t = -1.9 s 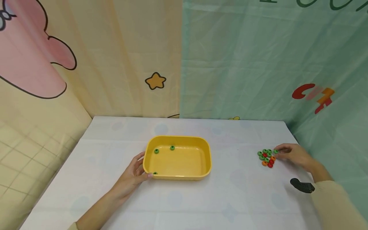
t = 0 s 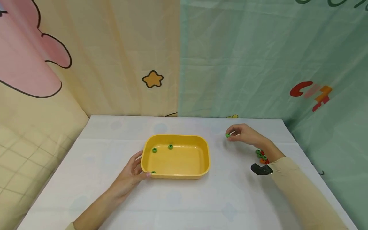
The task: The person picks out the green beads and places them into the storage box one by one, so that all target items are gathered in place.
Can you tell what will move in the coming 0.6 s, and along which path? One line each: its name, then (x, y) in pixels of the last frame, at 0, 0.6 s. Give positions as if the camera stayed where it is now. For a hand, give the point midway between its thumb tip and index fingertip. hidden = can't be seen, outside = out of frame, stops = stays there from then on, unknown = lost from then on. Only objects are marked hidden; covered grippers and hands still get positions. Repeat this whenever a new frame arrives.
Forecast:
green bead: (228, 135) (213, 135)
right hand: (227, 137) (211, 137)

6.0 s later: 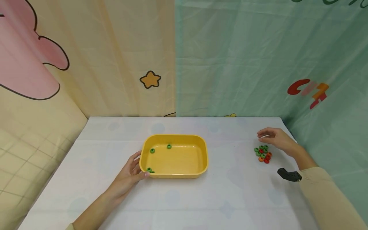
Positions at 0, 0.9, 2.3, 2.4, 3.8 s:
green bead: (266, 148) (265, 147) (253, 139) (250, 138) (210, 133)
right hand: (258, 137) (265, 149) (252, 140) (249, 140) (208, 136)

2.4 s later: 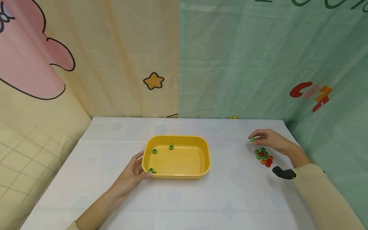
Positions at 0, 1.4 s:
green bead: (252, 139) (213, 134)
right hand: (251, 142) (210, 137)

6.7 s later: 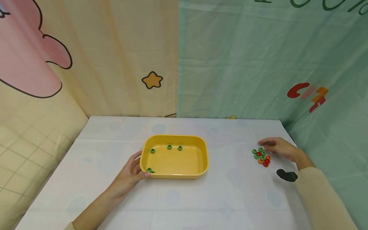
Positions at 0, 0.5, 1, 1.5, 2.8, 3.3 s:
green bead: (260, 149) (261, 149) (262, 146) (257, 142) (226, 137) (216, 134)
right hand: (261, 147) (259, 150) (259, 149) (255, 144) (225, 138) (215, 136)

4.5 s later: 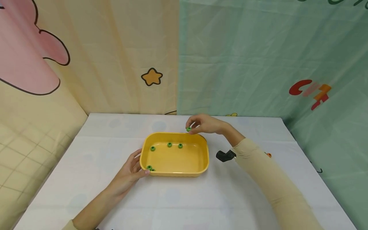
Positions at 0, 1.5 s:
green bead: (189, 129) (174, 146)

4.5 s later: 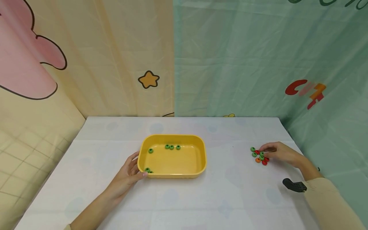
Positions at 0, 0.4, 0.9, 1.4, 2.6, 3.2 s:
green bead: (262, 154) (263, 154) (262, 153) (257, 147) (232, 140) (219, 138)
right hand: (261, 153) (262, 154) (261, 154) (257, 149) (232, 143) (217, 140)

